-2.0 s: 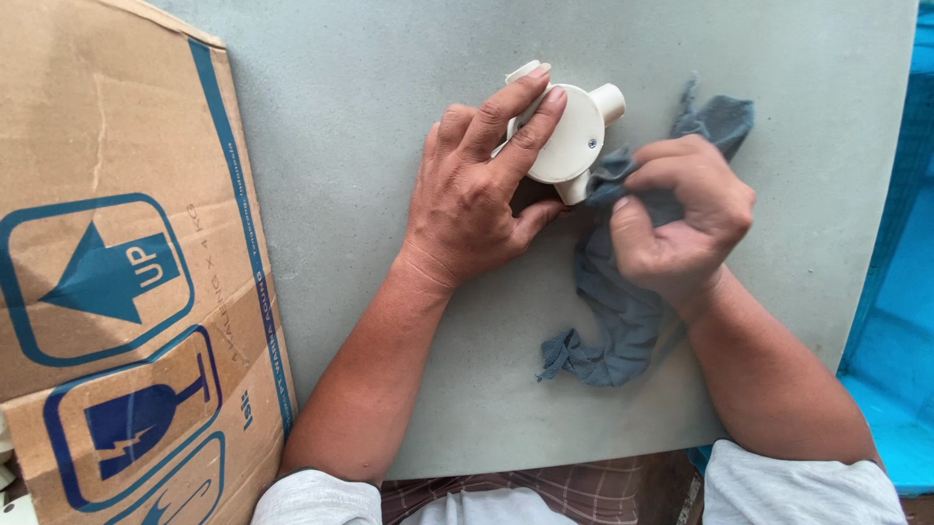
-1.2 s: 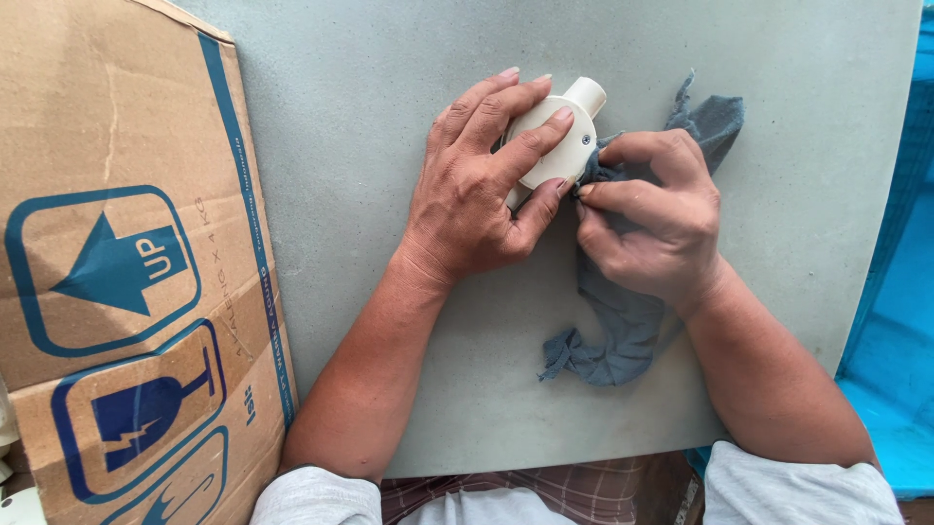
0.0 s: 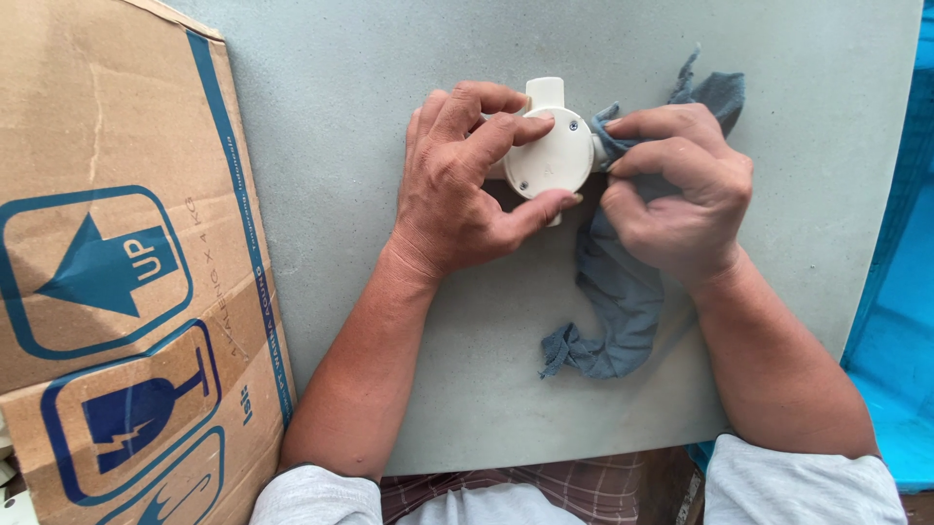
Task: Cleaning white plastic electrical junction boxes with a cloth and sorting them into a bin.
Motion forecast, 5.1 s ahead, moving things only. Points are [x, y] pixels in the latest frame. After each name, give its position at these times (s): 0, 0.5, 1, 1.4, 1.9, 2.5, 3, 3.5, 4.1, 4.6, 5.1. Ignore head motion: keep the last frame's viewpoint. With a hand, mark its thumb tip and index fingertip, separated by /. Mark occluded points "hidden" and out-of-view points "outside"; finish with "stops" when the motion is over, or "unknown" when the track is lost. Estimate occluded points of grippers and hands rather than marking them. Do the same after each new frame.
white round four-way junction box: [549, 155] [547, 141] [545, 141] [541, 139] [543, 130] [584, 151] [569, 131] [559, 179] [601, 249] [881, 482] outside
blue-grey cloth: [616, 270] [613, 277] [616, 290] [620, 310] [618, 285] [605, 268] [598, 277] [610, 184] stops
left hand: [573, 199]/[544, 131] [576, 203]/[541, 100] [563, 205]/[546, 81] [553, 207]/[541, 76] [576, 200]/[549, 93] [573, 206]/[574, 118] [511, 130]/[539, 92] [481, 150]/[526, 129] [534, 226]/[551, 187] [805, 454]/[815, 383] outside
right hand: [620, 170]/[619, 176] [604, 163]/[608, 140] [610, 199]/[593, 196] [585, 210]/[566, 212] [631, 191]/[615, 161] [626, 189]/[649, 174] [606, 199]/[602, 196] [577, 202]/[616, 158] [621, 271]/[673, 233] [869, 492]/outside outside

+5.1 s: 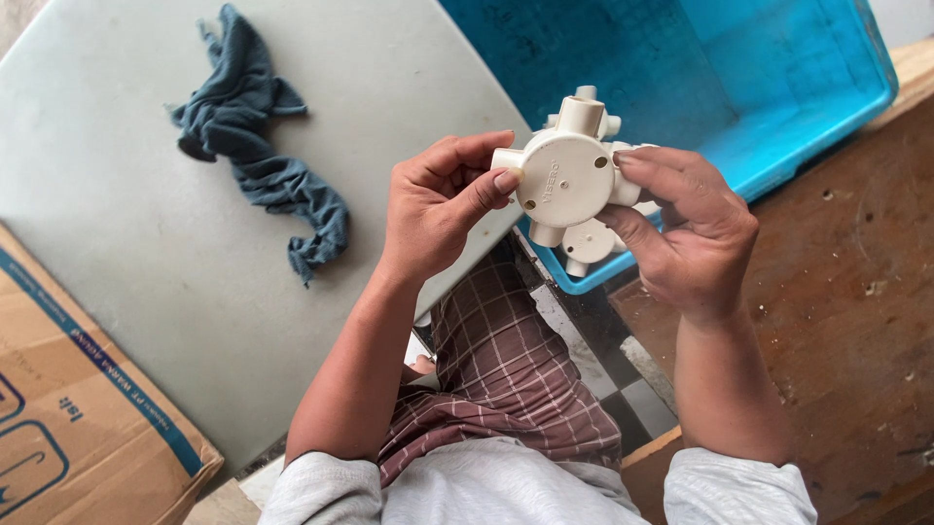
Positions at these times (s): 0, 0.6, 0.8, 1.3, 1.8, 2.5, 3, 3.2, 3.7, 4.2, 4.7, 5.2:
white round four-way junction box: [563, 178] [651, 166] [643, 144] [620, 110] [599, 126] [595, 128] [592, 128] [590, 123] [585, 121] [585, 121] hidden hidden
left hand: [510, 180]/[508, 139] [607, 172]/[613, 137] [606, 151]/[611, 104] [578, 93]/[614, 62] [563, 131]/[586, 101] [582, 128]/[576, 121] [577, 128]/[577, 119] [571, 133]/[577, 112] [588, 150]/[597, 126] [431, 296]/[416, 244] outside outside
right hand: [602, 201]/[625, 169] [697, 190]/[718, 187] [684, 161]/[714, 128] [655, 119]/[662, 89] [630, 121]/[629, 108] [619, 111]/[619, 113] [615, 114]/[616, 111] [625, 109]/[621, 101] [625, 141]/[625, 111] [479, 281]/[460, 248] outside outside

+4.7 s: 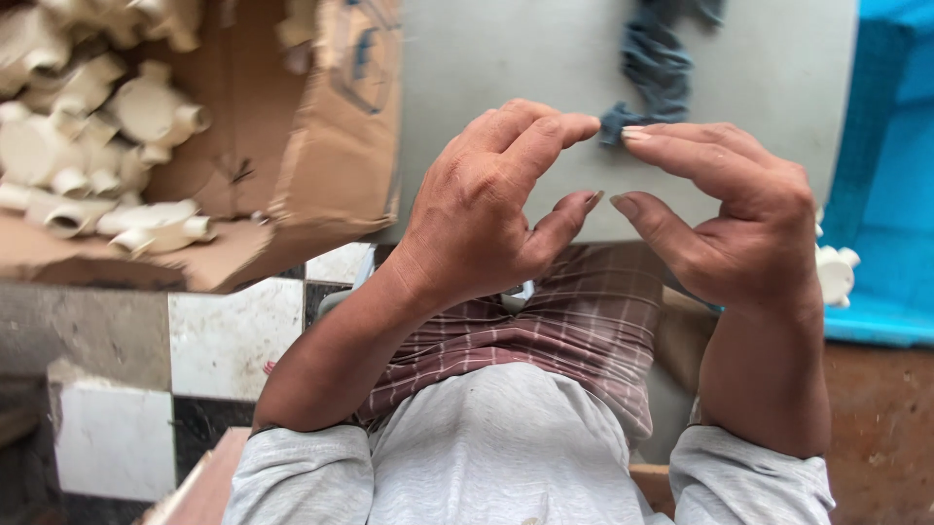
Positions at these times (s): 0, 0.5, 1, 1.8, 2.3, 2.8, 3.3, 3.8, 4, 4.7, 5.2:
blue-grey cloth: [657, 61] [657, 61] [657, 61] [657, 61] [657, 61] [657, 61] [657, 61] [657, 61] [657, 61] outside outside
white round four-way junction box: [147, 111] [147, 111] [147, 111] [133, 98] [82, 86] outside [360, 163] [582, 144] [562, 122] [566, 97] [596, 38]
left hand: [592, 193]/[593, 127] [141, 158]/[42, 72] [66, 150]/outside [130, 157]/[122, 116] [85, 140]/[40, 74] [35, 144]/outside [347, 241]/[245, 102] [569, 196]/[566, 113] [551, 166]/[544, 97] [564, 156]/[544, 61] [576, 94]/[589, 4]
right hand: [617, 193]/[635, 143] [252, 115]/[215, 55] [65, 29]/outside [204, 123]/[206, 92] [125, 75]/[106, 45] [43, 60]/outside [440, 181]/[432, 144] [628, 170]/[631, 144] [628, 139]/[629, 91] [691, 24]/[692, 18] [691, 63]/[682, 10]

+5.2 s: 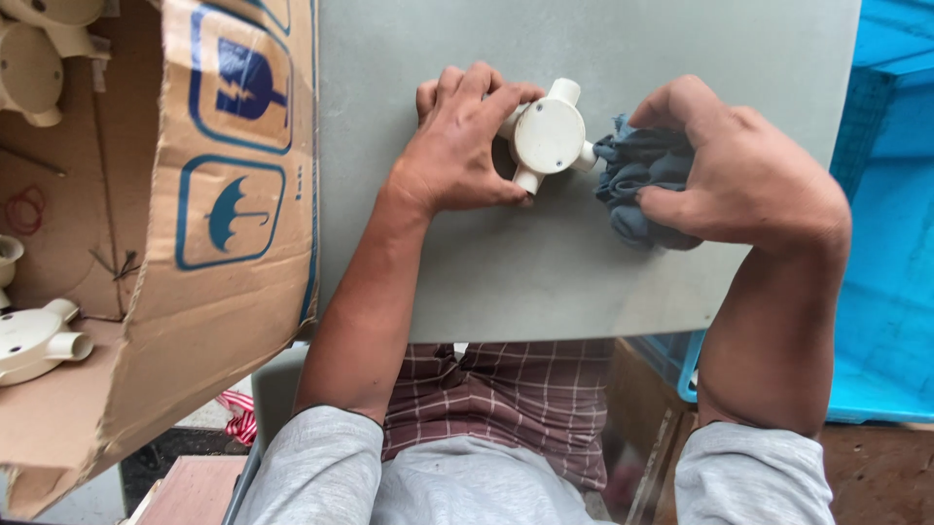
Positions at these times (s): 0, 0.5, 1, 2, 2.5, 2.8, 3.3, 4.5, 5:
blue-grey cloth: [642, 178] [592, 98] [598, 83] [598, 106] [584, 119] [576, 95] [595, 115] [582, 77] [608, 138]
white round four-way junction box: [549, 136] [562, 28] [560, 1] [555, 38] [559, 25] [558, 27] [562, 30] [567, 13] [569, 19]
left hand: [525, 198]/[540, 99] [550, 123]/outside [569, 68]/outside [563, 83]/outside [572, 65]/outside [568, 64]/outside [583, 75]/outside [570, 57]/outside [579, 83]/outside
right hand: [654, 193]/[647, 123] [610, 14]/outside [570, 69]/outside [584, 36]/[587, 6] [572, 43]/[571, 44] [567, 42]/[566, 49] [591, 27]/[592, 36] [570, 41]/[572, 51] [599, 24]/[603, 23]

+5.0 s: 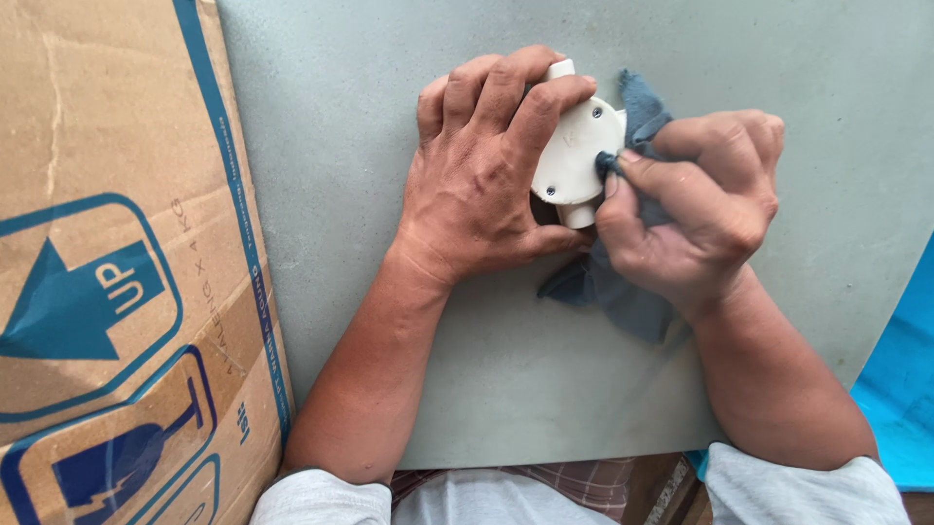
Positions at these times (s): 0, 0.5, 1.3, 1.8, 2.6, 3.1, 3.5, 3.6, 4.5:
blue-grey cloth: [625, 262] [575, 217] [589, 229] [612, 263] [620, 255] [617, 253] [618, 156] [620, 154] [610, 272]
left hand: [587, 225]/[578, 88] [562, 192]/[578, 88] [578, 212]/[567, 90] [578, 220]/[567, 94] [577, 224]/[567, 92] [570, 236]/[584, 87] [600, 227]/[584, 87] [606, 226]/[582, 83] [592, 227]/[571, 109]
right hand: [617, 171]/[622, 171] [554, 221]/[559, 220] [572, 207]/[573, 194] [604, 163]/[610, 145] [613, 146]/[630, 144] [618, 139]/[640, 123] [604, 208]/[595, 190] [608, 203]/[596, 189] [605, 189]/[605, 185]

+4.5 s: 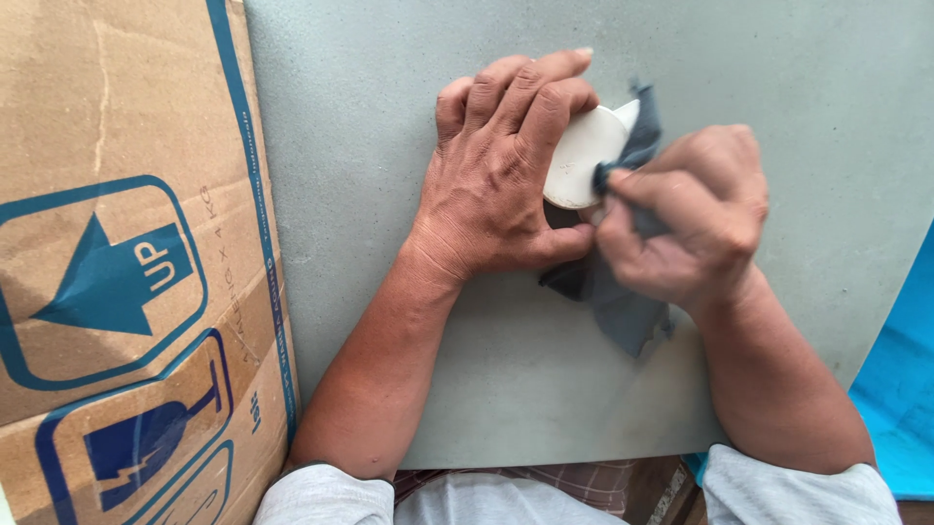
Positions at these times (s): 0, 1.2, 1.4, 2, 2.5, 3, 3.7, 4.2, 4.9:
blue-grey cloth: [620, 270] [620, 260] [607, 270] [627, 267] [624, 279] [618, 273] [617, 273] [601, 270] [600, 271]
left hand: [603, 226]/[584, 112] [565, 218]/[605, 91] [590, 214]/[601, 105] [584, 225]/[611, 99] [597, 217]/[590, 98] [594, 230]/[589, 119] [583, 229]/[580, 115] [592, 219]/[586, 109] [601, 221]/[582, 101]
right hand: [616, 189]/[616, 185] [659, 153]/[650, 140] [610, 192]/[600, 191] [640, 163]/[635, 161] [627, 187]/[625, 180] [623, 186]/[626, 173] [622, 174]/[632, 176] [593, 206]/[593, 210] [600, 203]/[605, 200]

